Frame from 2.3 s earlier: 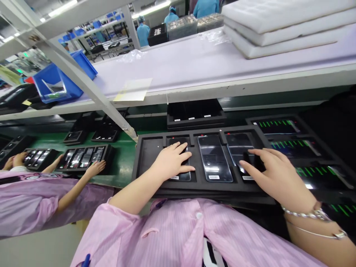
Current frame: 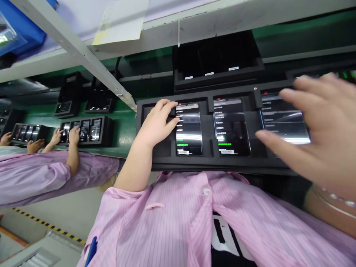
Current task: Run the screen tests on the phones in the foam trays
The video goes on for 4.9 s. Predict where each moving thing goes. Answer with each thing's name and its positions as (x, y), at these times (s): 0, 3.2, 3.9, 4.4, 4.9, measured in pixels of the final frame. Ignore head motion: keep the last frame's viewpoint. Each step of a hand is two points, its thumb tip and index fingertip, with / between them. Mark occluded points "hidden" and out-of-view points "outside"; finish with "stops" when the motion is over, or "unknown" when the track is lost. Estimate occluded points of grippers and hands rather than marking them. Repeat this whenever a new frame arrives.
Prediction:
blue marker pen: hidden (326, 183) (355, 165) (318, 166) (274, 167)
blue pen cap: hidden (288, 139) (339, 130) (271, 140) (208, 149)
left hand: (176, 119)/(178, 105) (193, 139)/(193, 117) (195, 128)/(193, 111) (200, 138)/(202, 122) (201, 146)/(191, 147)
right hand: (254, 134)/(269, 93) (284, 163)/(280, 150) (331, 147)/(323, 139) unknown

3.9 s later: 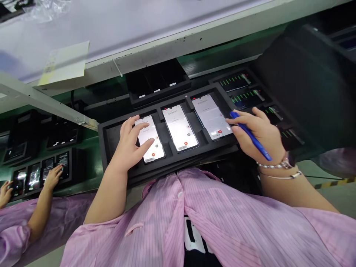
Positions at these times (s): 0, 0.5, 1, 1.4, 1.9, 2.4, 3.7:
blue marker pen: (251, 136) (228, 144) (199, 153) (184, 153) (196, 148) (222, 141) (205, 139)
blue pen cap: (236, 117) (200, 134) (159, 154) (131, 125) (133, 128) (134, 127) (155, 141)
left hand: (153, 140)/(148, 126) (156, 147)/(155, 133) (153, 153)/(152, 157) (127, 128)/(133, 139) (130, 132)/(135, 139) (131, 132)/(136, 138) (155, 147)/(155, 146)

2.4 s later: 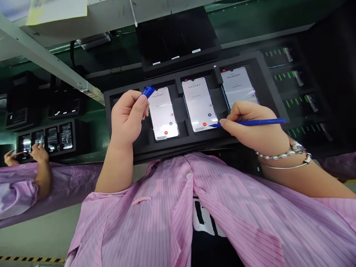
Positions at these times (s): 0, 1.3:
blue marker pen: (250, 122) (259, 107)
blue pen cap: (148, 92) (170, 113)
left hand: (145, 96)/(148, 107) (170, 120)/(169, 120)
right hand: (222, 123)/(234, 126) (225, 112)/(231, 106)

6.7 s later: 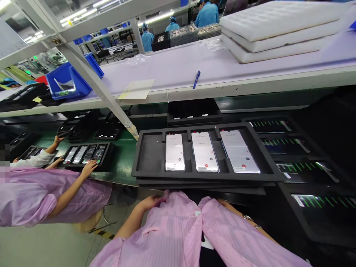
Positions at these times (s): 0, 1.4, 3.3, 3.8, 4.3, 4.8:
smartphone with white label: (205, 152) (202, 155) (203, 141) (215, 140) (231, 138) (209, 151)
left hand: (162, 200)/(162, 205) (170, 135)/(167, 134) unknown
right hand: (206, 212)/(200, 209) (202, 132)/(202, 132) (203, 128)/(206, 120) unknown

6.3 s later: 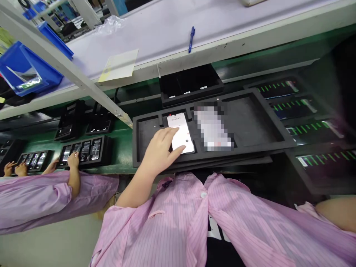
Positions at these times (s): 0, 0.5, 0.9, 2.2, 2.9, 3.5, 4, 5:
left hand: (184, 145)/(179, 127) (190, 154)/(186, 141) (189, 153)/(182, 134) (183, 155)/(179, 140) (183, 157)/(183, 149) (181, 154)/(178, 147) (179, 155)/(178, 147) (180, 153)/(177, 138)

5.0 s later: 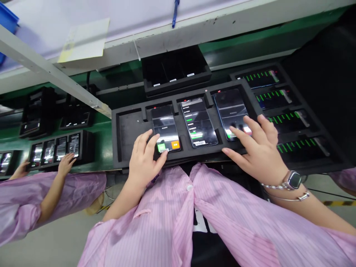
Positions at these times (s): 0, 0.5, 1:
left hand: (165, 151)/(160, 135) (169, 135)/(157, 120) (164, 192)/(168, 165)
right hand: (223, 148)/(228, 128) (198, 129)/(201, 111) unknown

